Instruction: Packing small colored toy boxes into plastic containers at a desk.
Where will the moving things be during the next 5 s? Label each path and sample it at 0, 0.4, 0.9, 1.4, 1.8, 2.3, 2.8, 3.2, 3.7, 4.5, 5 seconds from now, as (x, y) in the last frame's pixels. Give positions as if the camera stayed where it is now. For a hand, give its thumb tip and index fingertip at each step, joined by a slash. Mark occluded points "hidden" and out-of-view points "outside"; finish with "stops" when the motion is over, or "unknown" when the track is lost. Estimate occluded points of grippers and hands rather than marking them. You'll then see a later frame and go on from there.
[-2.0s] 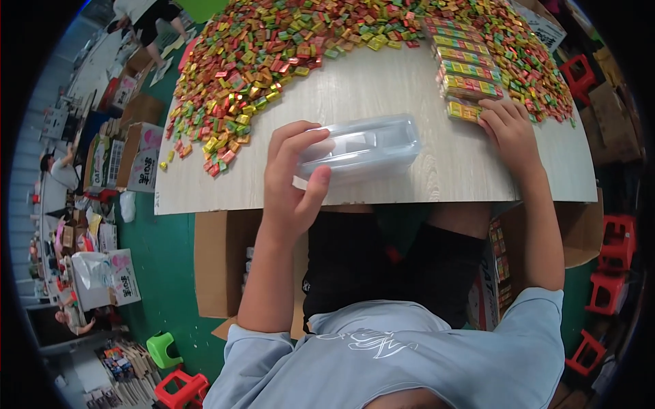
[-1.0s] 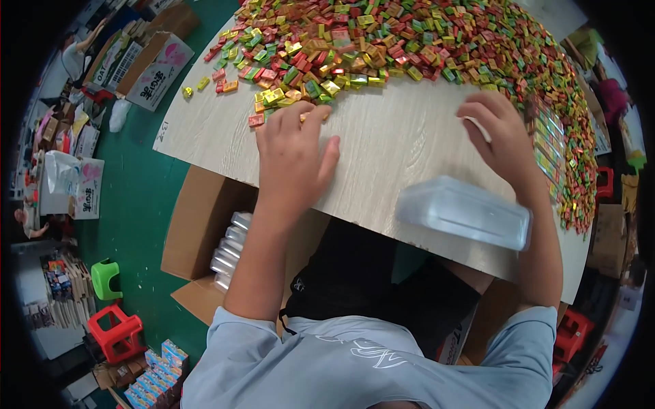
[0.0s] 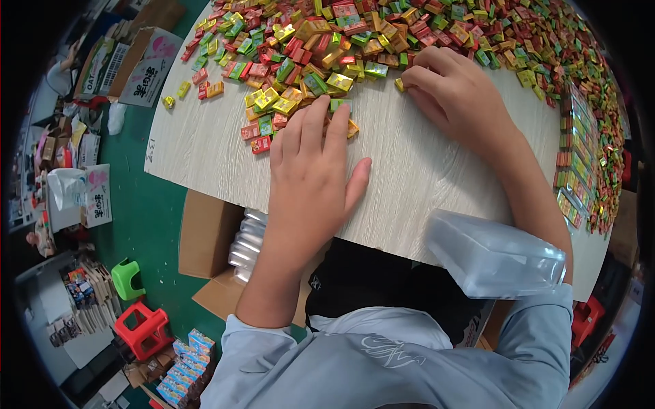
small orange box: hidden hidden hidden hidden hidden hidden (396, 139) (396, 139) (396, 139) (385, 143) (372, 137)
small green box: (340, 105) (363, 119) (391, 139) (391, 143) (404, 141) (441, 154) (405, 133) (399, 136) stops
small green box: hidden hidden hidden hidden (405, 84) (413, 98) (413, 98) (413, 98) (413, 98) (407, 113) (404, 125)
small yellow box: (401, 85) (402, 81) (405, 83) (412, 90) (407, 98) (439, 120) (423, 80) (426, 80) (426, 80) (411, 98) (405, 105)
left hand: (359, 161)/(340, 108) (362, 171)/(354, 122) (378, 204)/(381, 142) (378, 198)/(382, 137) (380, 186)/(386, 129) (405, 184)/(414, 135) (394, 166)/(385, 123) (387, 156)/(364, 110) (380, 154)/(362, 130) (395, 143)/(369, 122) (373, 158)/(338, 113)
right hand: (417, 89)/(413, 78) (419, 80)/(408, 52) (408, 87)/(392, 62) (425, 96)/(411, 76) (425, 102)/(414, 89) (452, 129)/(450, 118) (431, 90)/(428, 74) (458, 93)/(461, 84) (437, 65)/(437, 58) (415, 95)/(412, 85) (410, 96)/(400, 78)

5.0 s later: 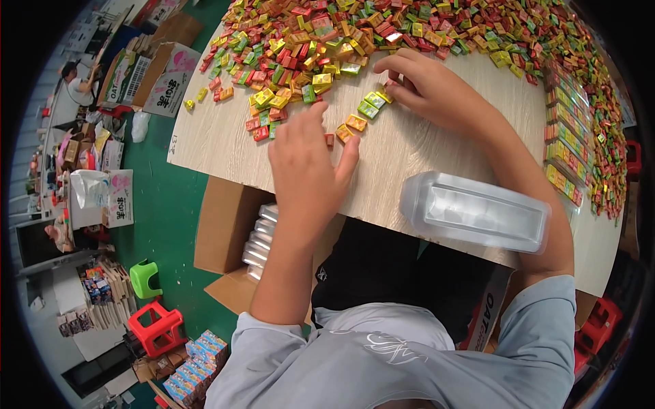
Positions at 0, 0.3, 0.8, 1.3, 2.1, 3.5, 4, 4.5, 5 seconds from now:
single clear plastic tray: hidden hidden hidden hidden hidden hidden (493, 205) (477, 194) (482, 198)
small red box: (330, 140) (327, 138) (330, 144) (332, 143) hidden (399, 173) (439, 194) (430, 188) (432, 194)
small orange box: (344, 133) (344, 133) (345, 131) (340, 134) (343, 132) (424, 163) (455, 193) (449, 190) (451, 195)
small orange box: (356, 123) (356, 123) (356, 123) (352, 128) (356, 128) (440, 149) (466, 190) stops
small green box: (368, 109) (368, 109) (368, 109) (368, 109) (366, 127) (535, 216) (522, 250) (526, 245) (529, 251)
small green box: (375, 100) (375, 100) (375, 100) (375, 100) (377, 122) (536, 189) (526, 239) (528, 234) (531, 237)
small yellow box: (384, 95) (378, 98) (378, 98) (379, 104) (389, 113) (518, 149) (518, 211) (511, 200) (515, 203)
small red box: hidden (390, 87) (389, 89) (389, 97) (400, 109) (538, 156) (529, 220) (528, 214) (527, 208)
left hand: (356, 141)/(322, 104) (346, 150)/(323, 110) (348, 146)/(330, 109) (347, 144)/(335, 111) (362, 136)/(352, 115) (437, 168)/(440, 117) (461, 209)/(474, 168) (441, 224)/(437, 150) (426, 195)/(424, 136)
right hand: (388, 87)/(378, 72) (386, 94)/(379, 83) (384, 98)/(377, 88) (391, 112)/(378, 92) (392, 126)/(380, 109) (518, 166)/(522, 128) (508, 230)/(519, 196) (491, 239)/(519, 206) (506, 223)/(533, 180)

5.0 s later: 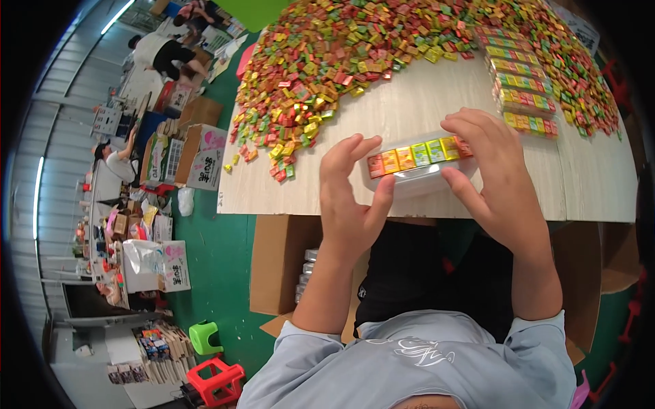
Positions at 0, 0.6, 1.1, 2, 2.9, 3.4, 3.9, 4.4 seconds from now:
single clear plastic tray: (420, 156) (419, 147) (483, 177) (524, 128) (525, 128) (525, 128) (526, 128) (533, 129)
small red box: (376, 166) (373, 158) (425, 177) (502, 121) (499, 122) (501, 123) (503, 124) (515, 125)
small orange box: (390, 162) (384, 154) (442, 175) (511, 122) (509, 124) (510, 124) (512, 125) (523, 127)
small orange box: (405, 158) (396, 149) (459, 173) (520, 123) (518, 126) (518, 126) (521, 126) (532, 128)
small green box: (421, 154) (411, 145) (480, 173) (530, 125) (528, 127) (528, 127) (531, 127) (539, 127)
small green box: (435, 151) (420, 138) (492, 168) (536, 127) (533, 128) (534, 129) (537, 128) (546, 130)
small yellow box: (449, 148) (436, 134) (512, 170) hidden hidden hidden hidden hidden
small red box: (464, 147) (452, 134) (529, 172) hidden hidden hidden hidden hidden
left hand: (388, 175)/(358, 133) (371, 156)/(345, 120) (428, 195)/(407, 138) (326, 151)/(341, 137) (343, 155)/(348, 150) (346, 149)/(354, 150) (351, 144)/(360, 147) (372, 146)/(382, 150)
right hand: (454, 168)/(449, 123) (433, 141)/(431, 109) (505, 195)/(505, 162) (544, 143)/(544, 133) (540, 150)/(540, 136) (542, 151)/(541, 136) (545, 148)/(544, 135) (554, 150)/(553, 137)

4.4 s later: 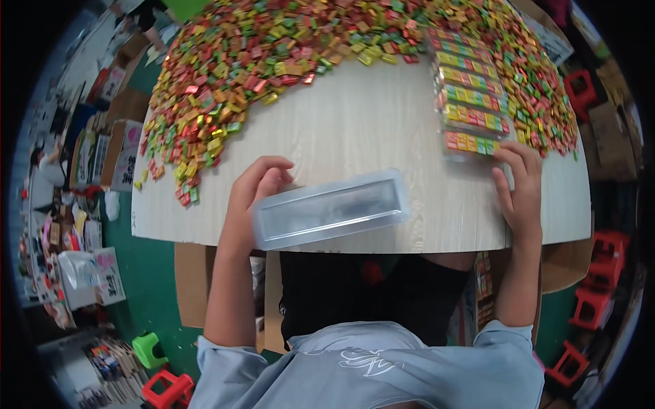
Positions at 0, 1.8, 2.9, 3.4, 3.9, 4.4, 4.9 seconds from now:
small yellow box: hidden hidden (330, 105) (333, 108) (335, 111) (325, 141) (325, 141)
small green box: hidden hidden hidden hidden (350, 109) (349, 140) (349, 140)
left hand: (276, 169)/(289, 170) (327, 126)/(324, 91) (333, 146)/(331, 119) (335, 145)/(337, 98) (337, 158)/(339, 113) (309, 147)/(316, 110) (311, 164)/(319, 130)
right hand: (496, 170)/(496, 156) (349, 82)/(339, 63) (354, 77)/(346, 60) (349, 84)/(333, 70) (364, 114)/(356, 100) (381, 140)/(372, 120) (384, 138)/(382, 119)

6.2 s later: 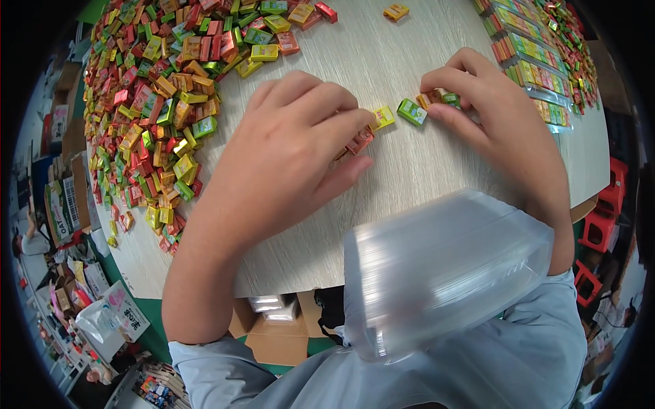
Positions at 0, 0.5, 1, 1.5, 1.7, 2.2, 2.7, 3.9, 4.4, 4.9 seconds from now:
small orange box: hidden (327, 140) (333, 152) (326, 158) (335, 155) (333, 159) hidden (330, 163) stops
small dark red box: hidden (342, 115) (339, 130) (339, 143) (345, 139) (347, 139) (348, 139) (346, 148) (347, 149) (348, 154)
small yellow box: (382, 118) (382, 118) (382, 118) (382, 118) (377, 112) (382, 126) (380, 125) (382, 139) stops
small green box: (412, 112) (412, 112) (412, 112) (403, 117) (402, 117) (403, 114) (398, 123) (398, 132) stops
small orange box: (429, 99) (436, 108) (430, 108) (421, 112) (420, 116) (421, 111) (415, 123) (414, 131) stops
small green box: (450, 99) (451, 99) (451, 99) (437, 113) (436, 115) (434, 122) (431, 129) (430, 133) (427, 134) (423, 128)
left hand: (350, 161)/(363, 120) (323, 144)/(336, 100) (321, 131)/(334, 114) (338, 158)/(362, 113) (345, 150)/(367, 105) (345, 154)/(369, 119) (355, 151)/(366, 110) (340, 168)/(347, 128) (336, 172)/(332, 136) (344, 170)/(346, 132)
right hand: (439, 108)/(431, 88) (459, 104)/(429, 89) (454, 99)/(432, 73) (425, 132)/(397, 93) (422, 133)/(391, 96) (418, 125)/(399, 97) (412, 140)/(387, 106) (408, 149)/(395, 116) (405, 148)/(396, 115) (410, 153)/(398, 120)

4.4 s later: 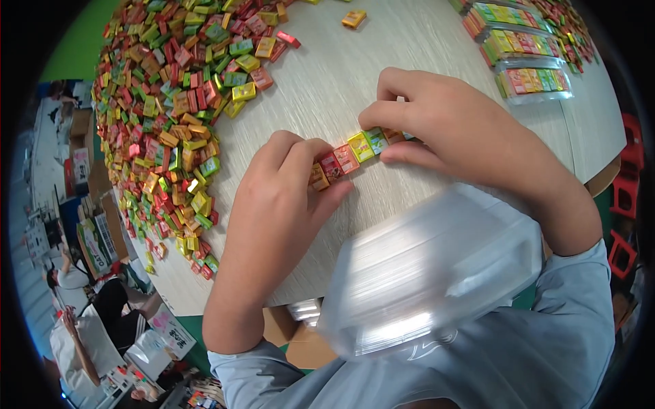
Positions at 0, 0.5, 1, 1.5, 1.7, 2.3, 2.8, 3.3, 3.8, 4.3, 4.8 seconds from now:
small orange box: (318, 178) (322, 180) hidden hidden hidden hidden hidden hidden (355, 335) stops
small dark red box: (331, 167) (333, 170) (327, 157) (304, 142) (259, 144) (387, 352) (388, 339) (386, 334) (384, 328) stops
small pinkish red box: (346, 158) (347, 162) (340, 145) (319, 128) (289, 116) (406, 328) (406, 317) (406, 309) (413, 320) stops
small yellow box: (361, 148) (361, 151) (355, 137) (340, 118) (321, 98) (434, 316) (435, 304) (436, 298) (441, 310) stops
small green box: (377, 140) (377, 144) (368, 129) (355, 106) (348, 75) (461, 300) (464, 291) (467, 294) stops
small orange box: (393, 135) (393, 138) (387, 126) (375, 100) (384, 66) (491, 301) (492, 285) stops
small green box: (407, 135) (405, 130) (402, 125) (410, 92) (415, 66) (510, 287) (513, 281) (516, 275) (519, 269) stops
bunch of small colored boxes: hidden hidden hidden hidden hidden hidden hidden hidden hidden (324, 89) (338, 130)
small red box: hidden hidden hidden hidden hidden hidden hidden hidden hidden (342, 60) (393, 105)
left hand: (333, 185)/(322, 154) (340, 183)/(334, 148) (342, 155)/(339, 126) (324, 131)/(317, 100) (299, 122)/(284, 68) (391, 290)/(388, 271) (406, 284)/(382, 250) (411, 288)/(370, 219) (293, 106)/(244, 67) (341, 168)/(314, 97) (312, 174)/(302, 121)
right hand: (394, 152)/(377, 122) (400, 155)/(380, 126) (378, 142)/(361, 113) (359, 123)/(338, 93) (356, 104)/(322, 56) (460, 286)/(450, 260) (461, 270)/(458, 226) (435, 296)/(396, 221) (310, 57)/(282, 35) (377, 109)/(335, 72) (410, 113)/(393, 96)

